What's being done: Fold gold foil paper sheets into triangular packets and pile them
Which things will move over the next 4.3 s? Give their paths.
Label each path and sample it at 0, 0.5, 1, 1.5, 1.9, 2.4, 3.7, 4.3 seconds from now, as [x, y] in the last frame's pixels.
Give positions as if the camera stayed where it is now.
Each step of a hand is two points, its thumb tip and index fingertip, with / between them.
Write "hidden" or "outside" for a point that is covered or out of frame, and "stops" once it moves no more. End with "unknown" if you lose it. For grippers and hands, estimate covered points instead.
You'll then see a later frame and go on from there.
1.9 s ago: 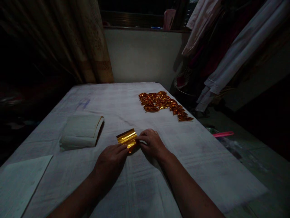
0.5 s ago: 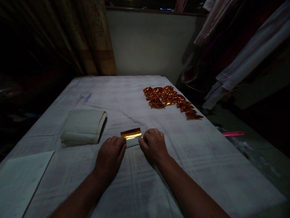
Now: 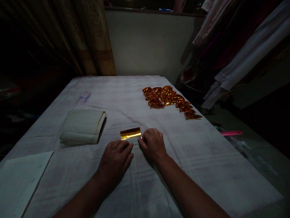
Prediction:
gold foil paper sheet: [131, 136] [131, 136] [131, 136] [131, 136] [130, 137] [130, 136] [128, 139] [135, 145]
left hand: [131, 152]/[134, 146] [131, 152]/[134, 146] [130, 153]/[134, 147] [131, 154]/[136, 146] [120, 156]/[125, 150] [126, 144]/[121, 143] [120, 140]/[117, 137] [128, 151]/[132, 143]
right hand: [140, 138]/[142, 142] [134, 149]/[130, 139] [139, 152]/[142, 137] [132, 157]/[135, 140] [132, 157]/[135, 140] [138, 146]/[136, 145] [141, 140]/[138, 143] [145, 138]/[143, 140]

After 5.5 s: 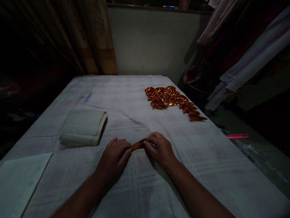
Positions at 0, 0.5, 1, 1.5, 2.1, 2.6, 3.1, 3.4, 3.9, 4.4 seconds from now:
left hand: [129, 149]/[131, 148] [138, 161]/[143, 148] [139, 162]/[142, 148] [139, 161]/[143, 148] [137, 159]/[142, 148] [127, 156]/[129, 151] [126, 150]/[129, 144] [128, 149]/[131, 144] [134, 150]/[135, 148] [133, 149]/[133, 145]
right hand: [145, 141]/[144, 144] [145, 142]/[145, 145] [145, 141]/[146, 144] [143, 142]/[143, 139] [138, 154]/[138, 139] [138, 156]/[141, 138] [141, 151]/[142, 134] [142, 149]/[140, 133] [135, 148]/[134, 148] [134, 150]/[132, 145]

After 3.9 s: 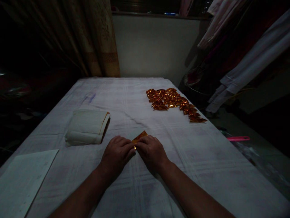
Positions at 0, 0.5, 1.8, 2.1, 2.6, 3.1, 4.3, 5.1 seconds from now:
left hand: [135, 149]/[136, 147] [134, 147]/[134, 144] [132, 143]/[130, 146] [132, 143]/[129, 146] [129, 142]/[129, 143] [136, 148]/[138, 147] [134, 150]/[137, 148] [132, 151]/[139, 147]
right hand: [136, 147]/[135, 147] [135, 149]/[133, 144] [140, 141]/[139, 143] [139, 141]/[139, 142] [139, 142]/[140, 142] [144, 139]/[142, 140] [149, 145]/[142, 138] [141, 147]/[139, 144]

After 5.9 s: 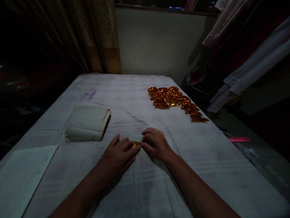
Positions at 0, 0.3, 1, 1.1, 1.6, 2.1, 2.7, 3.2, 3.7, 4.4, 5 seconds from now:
left hand: [132, 155]/[142, 147] [133, 155]/[140, 148] [131, 160]/[139, 153] [132, 160]/[140, 152] [130, 160]/[140, 152] [133, 157]/[140, 150] [130, 145]/[132, 143] [132, 144]/[131, 143] [132, 145]/[130, 147] [130, 142]/[131, 140] [128, 141]/[127, 142]
right hand: [142, 143]/[143, 142] [142, 144]/[142, 144] [143, 142]/[142, 144] [142, 142]/[141, 144] [140, 139]/[142, 141] [145, 140]/[141, 140] [139, 151]/[136, 145] [137, 147]/[137, 144] [141, 141]/[140, 142] [143, 138]/[142, 141] [134, 151]/[131, 139]

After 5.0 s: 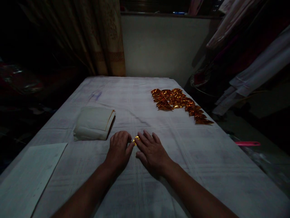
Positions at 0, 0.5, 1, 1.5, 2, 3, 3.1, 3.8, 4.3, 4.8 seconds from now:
gold foil paper sheet: [136, 140] [138, 141] [141, 140] [139, 141] [139, 145] [144, 147] [144, 147] [141, 141] stops
left hand: [132, 141]/[131, 142] [128, 143]/[128, 139] [137, 151]/[141, 142] [134, 146]/[133, 143] [132, 144]/[135, 143] [139, 149]/[141, 141] [139, 148]/[141, 143] [136, 147]/[140, 147] [140, 155]/[146, 151] [139, 157]/[147, 150]
right hand: [137, 151]/[135, 139] [142, 151]/[144, 137] [141, 151]/[143, 137] [143, 150]/[144, 137] [155, 143]/[147, 135] [154, 146]/[144, 141] [151, 146]/[144, 143] [147, 146]/[145, 148] [150, 148]/[146, 147] [147, 144]/[147, 145]

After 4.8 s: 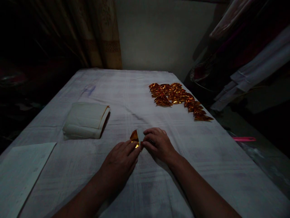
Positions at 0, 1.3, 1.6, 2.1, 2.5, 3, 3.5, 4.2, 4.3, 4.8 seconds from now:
left hand: [135, 156]/[144, 148] [134, 157]/[143, 151] [136, 156]/[141, 154] [134, 151]/[136, 151] [135, 147]/[139, 144] [133, 149]/[134, 152] [135, 150]/[136, 153] [135, 153]/[141, 151] [136, 153]/[142, 150] [133, 153]/[142, 149]
right hand: [143, 142]/[143, 143] [145, 138]/[144, 139] [147, 137]/[145, 135] [154, 137]/[145, 129] [152, 140]/[144, 133] [141, 146]/[140, 145] [143, 141]/[143, 141] [144, 142]/[142, 142] [144, 142]/[143, 141] [142, 143]/[141, 143]

